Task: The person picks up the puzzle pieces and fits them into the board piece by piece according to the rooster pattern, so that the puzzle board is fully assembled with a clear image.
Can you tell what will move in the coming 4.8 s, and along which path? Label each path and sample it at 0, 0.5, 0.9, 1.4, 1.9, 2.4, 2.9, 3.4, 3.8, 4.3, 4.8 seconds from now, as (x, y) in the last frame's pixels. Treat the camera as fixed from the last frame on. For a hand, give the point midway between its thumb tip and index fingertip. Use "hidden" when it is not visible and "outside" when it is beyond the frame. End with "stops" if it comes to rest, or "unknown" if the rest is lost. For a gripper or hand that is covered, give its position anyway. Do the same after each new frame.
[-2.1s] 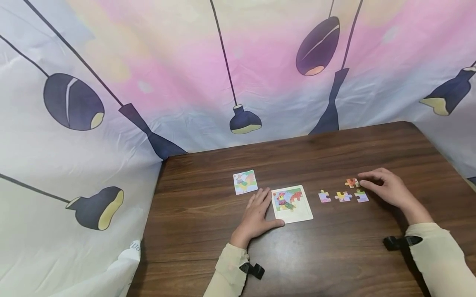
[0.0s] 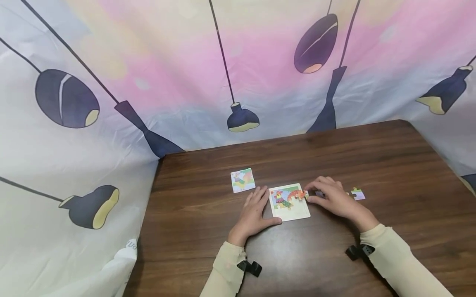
right hand: (301, 196) (296, 199) (295, 201) (293, 201) (291, 206) (290, 206) (310, 193) (322, 194) (327, 192) (320, 196) (320, 197)

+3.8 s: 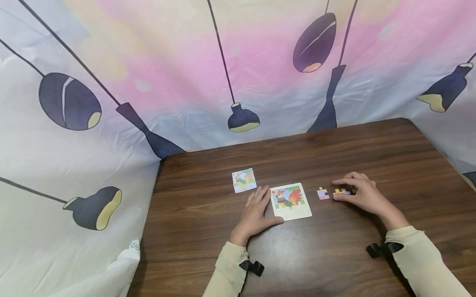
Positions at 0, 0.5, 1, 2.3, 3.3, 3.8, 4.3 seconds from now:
lavender corner puzzle piece: (323, 194) (323, 193) (323, 195) (296, 202) (283, 210) stops
right hand: (328, 191) (322, 195) (321, 196) (294, 203) (279, 213) stops

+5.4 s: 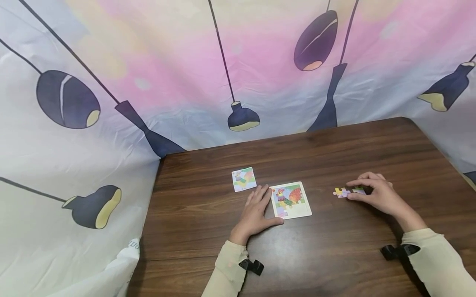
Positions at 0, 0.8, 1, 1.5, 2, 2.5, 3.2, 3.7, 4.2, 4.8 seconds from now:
yellow and lavender puzzle piece: (341, 192) (342, 193) (338, 192) (314, 199) (292, 207) stops
right hand: (342, 193) (339, 194) (336, 193) (310, 201) (290, 210) (288, 211) (285, 214) (322, 194) (359, 193) (354, 194)

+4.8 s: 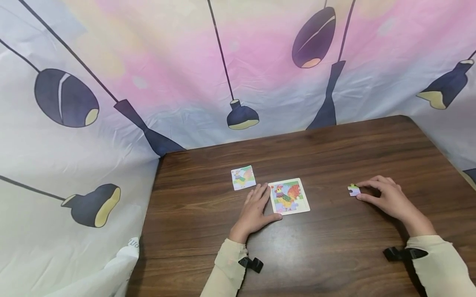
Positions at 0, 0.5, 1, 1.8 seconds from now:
green and lavender puzzle piece: (354, 190) (318, 196) (301, 202) (299, 204)
right hand: (353, 192) (317, 198) (299, 205) (296, 205)

